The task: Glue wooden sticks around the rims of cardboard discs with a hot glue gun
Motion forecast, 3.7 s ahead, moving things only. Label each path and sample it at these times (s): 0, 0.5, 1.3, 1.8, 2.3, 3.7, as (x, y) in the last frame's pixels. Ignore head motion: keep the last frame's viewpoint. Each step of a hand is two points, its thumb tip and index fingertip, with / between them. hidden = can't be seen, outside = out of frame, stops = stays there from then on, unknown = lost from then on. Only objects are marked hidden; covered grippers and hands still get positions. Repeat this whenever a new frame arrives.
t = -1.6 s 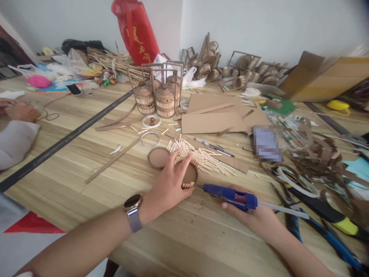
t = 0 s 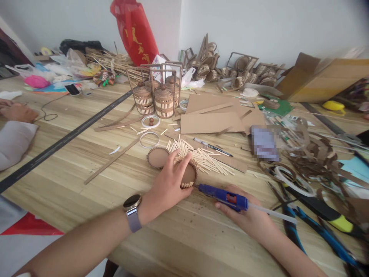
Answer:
blue hot glue gun: (225, 197) (225, 198) (237, 204) stops
short wooden stick: hidden hidden hidden hidden (222, 162) (193, 184)
right hand: (215, 199)/(223, 204) (215, 201)/(224, 207) (238, 200)/(251, 215) (232, 171)/(225, 171) (228, 170)/(225, 172) (196, 184)/(191, 187)

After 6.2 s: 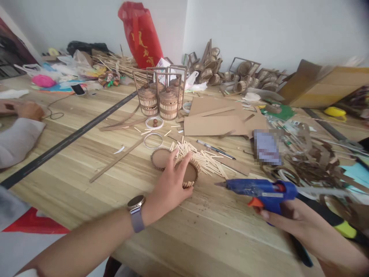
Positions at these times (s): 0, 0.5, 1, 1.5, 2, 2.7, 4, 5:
blue hot glue gun: hidden (231, 195) (228, 199) (225, 200) (225, 200) (225, 200) (245, 211) (232, 224)

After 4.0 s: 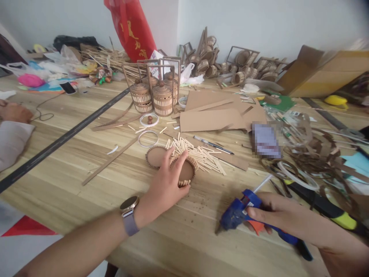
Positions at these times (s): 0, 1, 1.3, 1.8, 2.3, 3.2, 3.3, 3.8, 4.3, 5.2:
blue hot glue gun: (243, 209) (230, 223) (230, 223) (230, 223) (230, 223) (230, 223) (230, 223) hidden hidden (230, 203)
short wooden stick: hidden (219, 168) (217, 154) (195, 186) (193, 186) (192, 184) hidden hidden hidden hidden
right hand: (244, 211)/(248, 223) (226, 171)/(225, 176) (221, 167)/(217, 166) (201, 184)/(195, 188) (197, 183)/(193, 187) (197, 184)/(191, 185) (202, 185)/(195, 180) unknown

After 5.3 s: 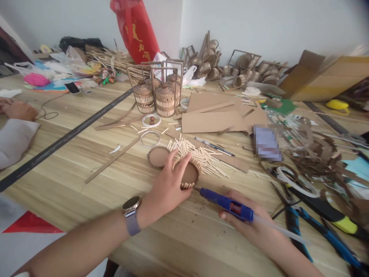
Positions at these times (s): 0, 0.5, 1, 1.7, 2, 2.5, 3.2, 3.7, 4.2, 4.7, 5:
blue hot glue gun: (229, 205) (227, 204) (227, 204) (226, 203) (226, 203) (235, 196) (223, 221) stops
short wooden stick: hidden hidden hidden hidden hidden hidden hidden (218, 167) (202, 188) (195, 185) (195, 185)
right hand: (218, 210)/(226, 214) (216, 209)/(226, 214) (215, 206)/(225, 212) (215, 207)/(226, 213) (215, 206)/(227, 214) (223, 202)/(227, 204) (237, 183)/(241, 192) (224, 171)/(219, 171) (208, 186)/(205, 190) (198, 181)/(195, 186) (197, 182)/(196, 185)

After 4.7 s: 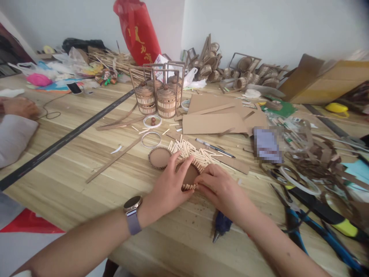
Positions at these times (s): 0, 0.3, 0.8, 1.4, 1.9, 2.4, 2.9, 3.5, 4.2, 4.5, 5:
blue hot glue gun: (223, 222) (223, 222) (223, 222) (223, 222) (223, 222) (237, 208) (248, 197) (234, 197) (230, 200) stops
right hand: (199, 182)/(196, 188) (198, 183)/(196, 186) (199, 181)/(199, 187) (197, 183)/(198, 188) (201, 182)/(200, 181) unknown

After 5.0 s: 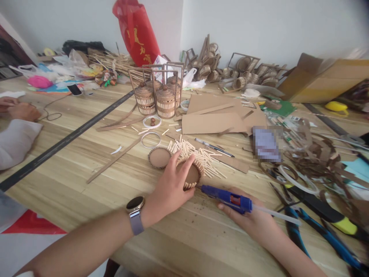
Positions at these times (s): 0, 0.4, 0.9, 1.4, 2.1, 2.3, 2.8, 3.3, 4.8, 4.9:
blue hot glue gun: (228, 199) (228, 198) (229, 199) (235, 194) (235, 208) stops
short wooden stick: hidden hidden hidden hidden hidden hidden (216, 170) (207, 186) (196, 185) (196, 185)
right hand: (218, 202)/(221, 203) (218, 202)/(222, 204) (218, 201)/(222, 204) (223, 199)/(222, 197) (241, 193)/(251, 202) (234, 177)/(233, 179) (226, 173)/(219, 172) (213, 182)/(205, 189) (201, 177)/(201, 186) (202, 177)/(202, 185)

